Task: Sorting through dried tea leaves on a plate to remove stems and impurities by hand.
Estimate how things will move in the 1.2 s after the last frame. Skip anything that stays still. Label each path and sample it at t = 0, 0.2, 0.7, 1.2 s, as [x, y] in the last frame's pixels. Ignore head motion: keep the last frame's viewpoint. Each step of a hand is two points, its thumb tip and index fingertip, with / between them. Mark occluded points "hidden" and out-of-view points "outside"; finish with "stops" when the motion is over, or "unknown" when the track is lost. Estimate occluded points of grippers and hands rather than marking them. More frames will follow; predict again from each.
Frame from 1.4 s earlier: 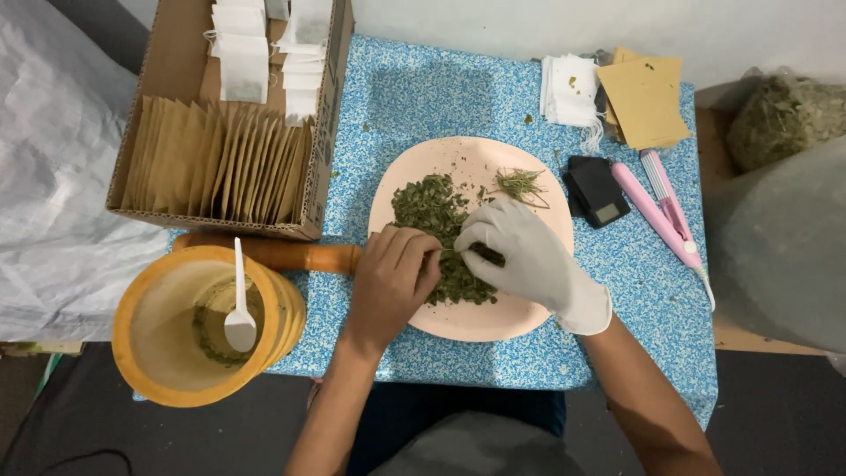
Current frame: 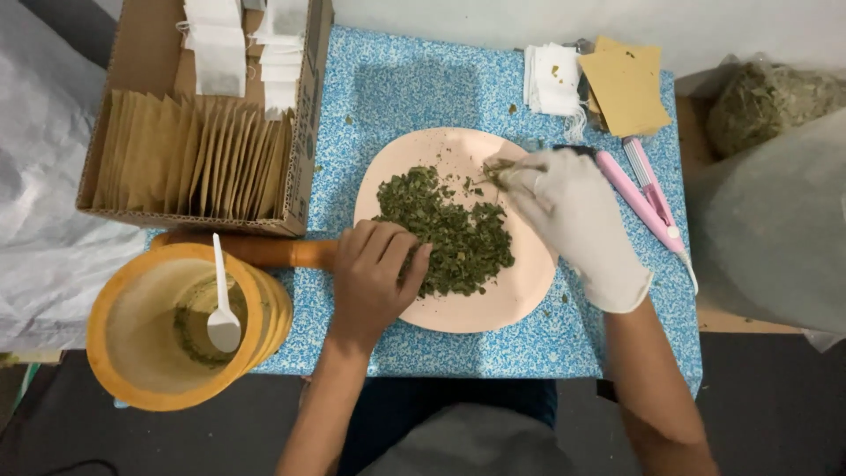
left hand: [429, 242]/[418, 250] [422, 242]/[420, 248] [419, 247]/[419, 249] [430, 262]/[426, 249]
right hand: [510, 197]/[507, 190] [477, 241]/[471, 240] [511, 214]/[515, 208] [505, 231]/[510, 224]

